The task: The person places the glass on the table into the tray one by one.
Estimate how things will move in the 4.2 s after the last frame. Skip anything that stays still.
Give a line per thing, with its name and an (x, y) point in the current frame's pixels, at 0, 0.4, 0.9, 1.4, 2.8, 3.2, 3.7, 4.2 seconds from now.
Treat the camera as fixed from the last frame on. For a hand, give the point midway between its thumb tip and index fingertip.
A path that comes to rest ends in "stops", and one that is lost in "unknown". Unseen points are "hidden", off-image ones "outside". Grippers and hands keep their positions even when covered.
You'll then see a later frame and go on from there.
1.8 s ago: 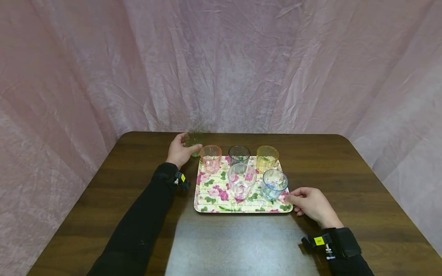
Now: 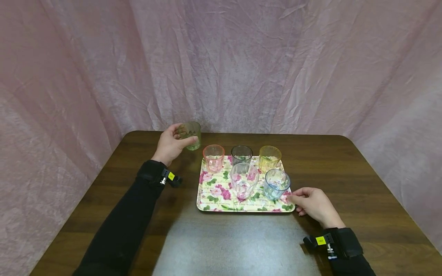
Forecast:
green glass: (191, 136) (194, 136) (199, 140) (204, 148) (212, 170) (212, 174) (213, 179) hidden
left hand: (188, 130) (191, 130) (196, 135) (201, 143) (209, 166) (210, 170) (211, 175) unknown

